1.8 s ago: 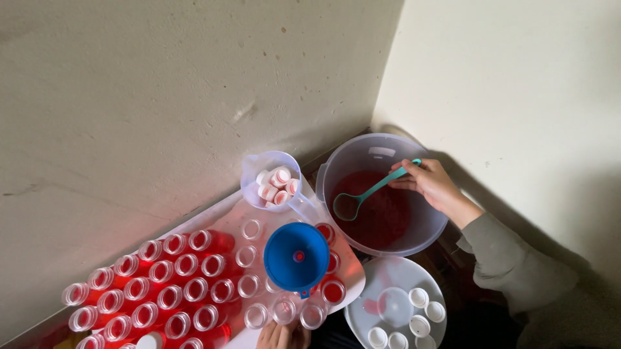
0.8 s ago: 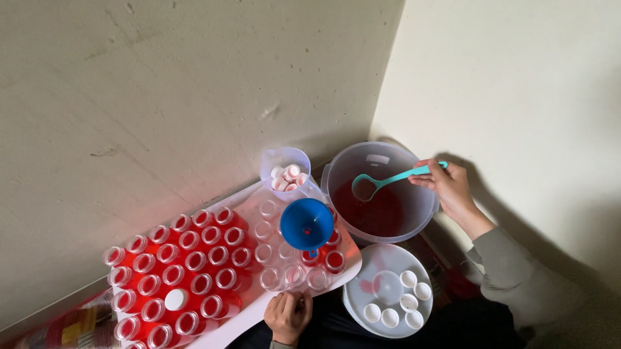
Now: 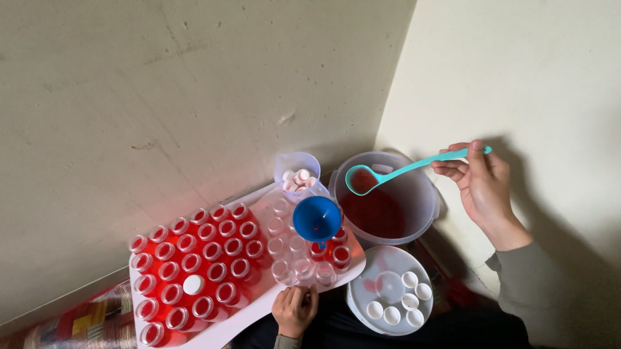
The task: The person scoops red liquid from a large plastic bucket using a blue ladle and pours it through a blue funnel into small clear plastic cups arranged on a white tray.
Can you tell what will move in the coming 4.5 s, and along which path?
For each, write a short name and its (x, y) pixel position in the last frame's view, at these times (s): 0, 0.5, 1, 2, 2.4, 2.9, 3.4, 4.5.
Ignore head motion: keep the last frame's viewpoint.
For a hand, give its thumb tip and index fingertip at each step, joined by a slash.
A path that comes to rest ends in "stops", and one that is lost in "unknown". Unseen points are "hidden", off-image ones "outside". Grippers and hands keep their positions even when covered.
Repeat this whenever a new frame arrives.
turquoise plastic ladle: (405, 170) (382, 172) (367, 184) (364, 185) (364, 187) (364, 192) (362, 200) (402, 185)
right hand: (477, 143)/(454, 152) (465, 140)/(437, 149) (439, 156)/(414, 164) (432, 165)/(409, 171) (435, 167)/(410, 174) (433, 177)/(409, 181) (427, 196)/(405, 198) (468, 167)/(448, 173)

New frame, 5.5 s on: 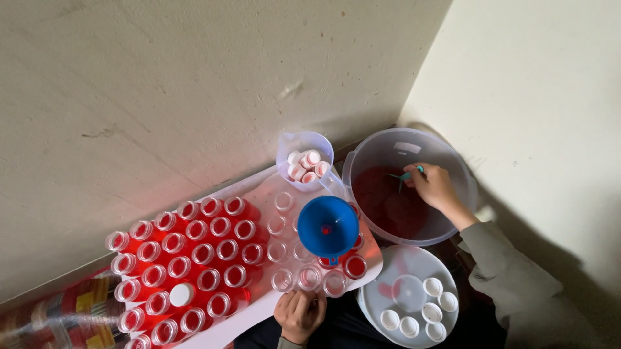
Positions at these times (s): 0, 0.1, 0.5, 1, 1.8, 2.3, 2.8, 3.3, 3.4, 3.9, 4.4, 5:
turquoise plastic ladle: (404, 178) (401, 178) (395, 181) (401, 190) (440, 179) (446, 171) (443, 167) (426, 173) (419, 179) (395, 195) (386, 198) (387, 200)
right hand: (412, 168)/(405, 172) (410, 167)/(401, 172) (404, 169)/(394, 176) (442, 165)/(430, 171) (527, 146)/(505, 161) (553, 144)/(528, 162) (550, 144)/(527, 158) (570, 141)/(516, 155) (561, 146)/(508, 160) (527, 168)/(477, 177) (509, 177)/(462, 183) (514, 182)/(466, 187)

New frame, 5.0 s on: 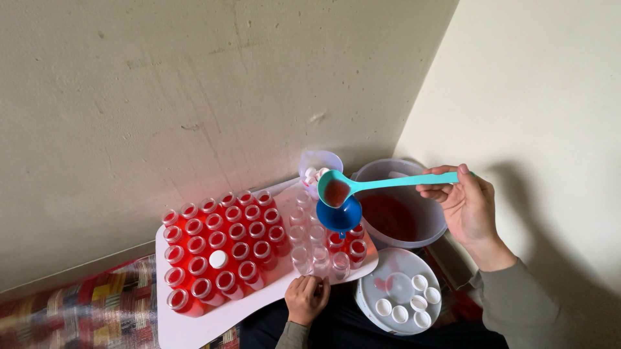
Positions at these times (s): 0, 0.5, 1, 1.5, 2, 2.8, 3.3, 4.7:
turquoise plastic ladle: (382, 183) (386, 188) (388, 192) (387, 194) (391, 195) (389, 196) (389, 199) (394, 229)
left hand: (326, 277)/(319, 287) (325, 277)/(319, 287) (325, 277)/(319, 287) (324, 277)/(318, 288) (325, 277)/(319, 287) (324, 277)/(319, 287) (325, 276)/(319, 287) (344, 238)/(328, 241)
right hand: (461, 167)/(434, 174) (461, 174)/(434, 181) (463, 181)/(437, 188) (463, 187)/(436, 194) (469, 184)/(437, 189) (462, 197)/(436, 199) (459, 204)/(431, 205) (458, 259)/(433, 244)

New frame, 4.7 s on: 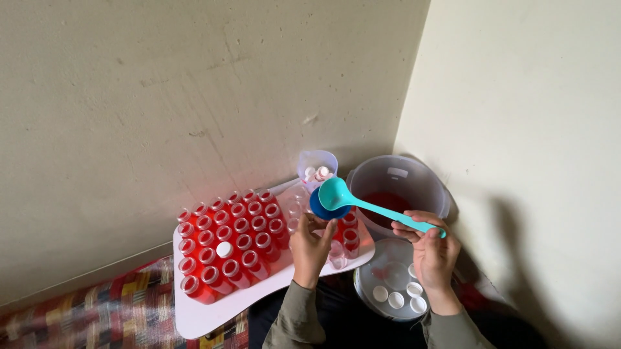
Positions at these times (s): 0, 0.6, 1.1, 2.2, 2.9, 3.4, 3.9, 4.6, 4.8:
turquoise plastic ladle: (376, 208) (376, 202) (372, 189) (360, 191) (367, 192) (414, 182) (399, 184) hidden hidden
blue plastic funnel: (329, 206) (329, 202) (330, 183) stops
left hand: (335, 222)/(321, 226) (327, 216)/(316, 218) (326, 198)/(316, 201) (326, 198)/(314, 199) (323, 203)/(309, 201) (306, 272)/(306, 282) (309, 270)/(308, 278) (309, 263)/(310, 272) (310, 263)/(311, 271)
right hand: (432, 231)/(413, 220) (446, 225)/(422, 215) (432, 214)/(412, 203) (402, 226)/(387, 216) (426, 209)/(410, 205) (480, 178)/(462, 177) (405, 180)/(401, 182) (416, 195)/(410, 200) (415, 196)/(410, 203)

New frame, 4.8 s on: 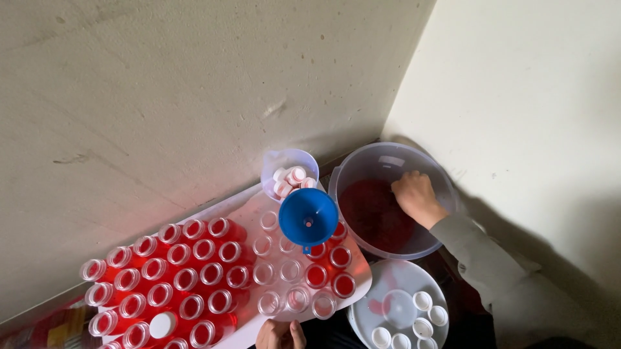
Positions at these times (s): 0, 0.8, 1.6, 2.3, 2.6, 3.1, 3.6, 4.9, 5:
turquoise plastic ladle: hidden (375, 205) (401, 208) (414, 205) (422, 198) (415, 171) (371, 186) (360, 198) (360, 199)
right hand: (412, 189)/(406, 199) (399, 193)/(393, 196) (439, 198)/(437, 200) (457, 196)/(460, 196) (472, 186)/(472, 189) (474, 155)/(478, 153) (419, 167)/(422, 163) (406, 189)/(405, 178) (406, 190)/(404, 180)

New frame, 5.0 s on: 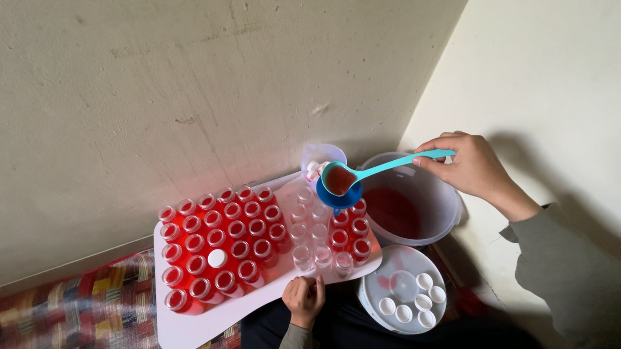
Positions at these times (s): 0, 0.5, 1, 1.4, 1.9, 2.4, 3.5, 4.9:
turquoise plastic ladle: (381, 168) (381, 168) (382, 167) (382, 165) (382, 169) (382, 168) (401, 166) (394, 190)
right hand: (416, 161)/(415, 155) (415, 162)/(414, 156) (417, 164)/(417, 157) (419, 167)/(418, 157) (419, 172)/(421, 164) (422, 174)/(423, 168) (445, 179)/(447, 169) (411, 193)/(410, 202)

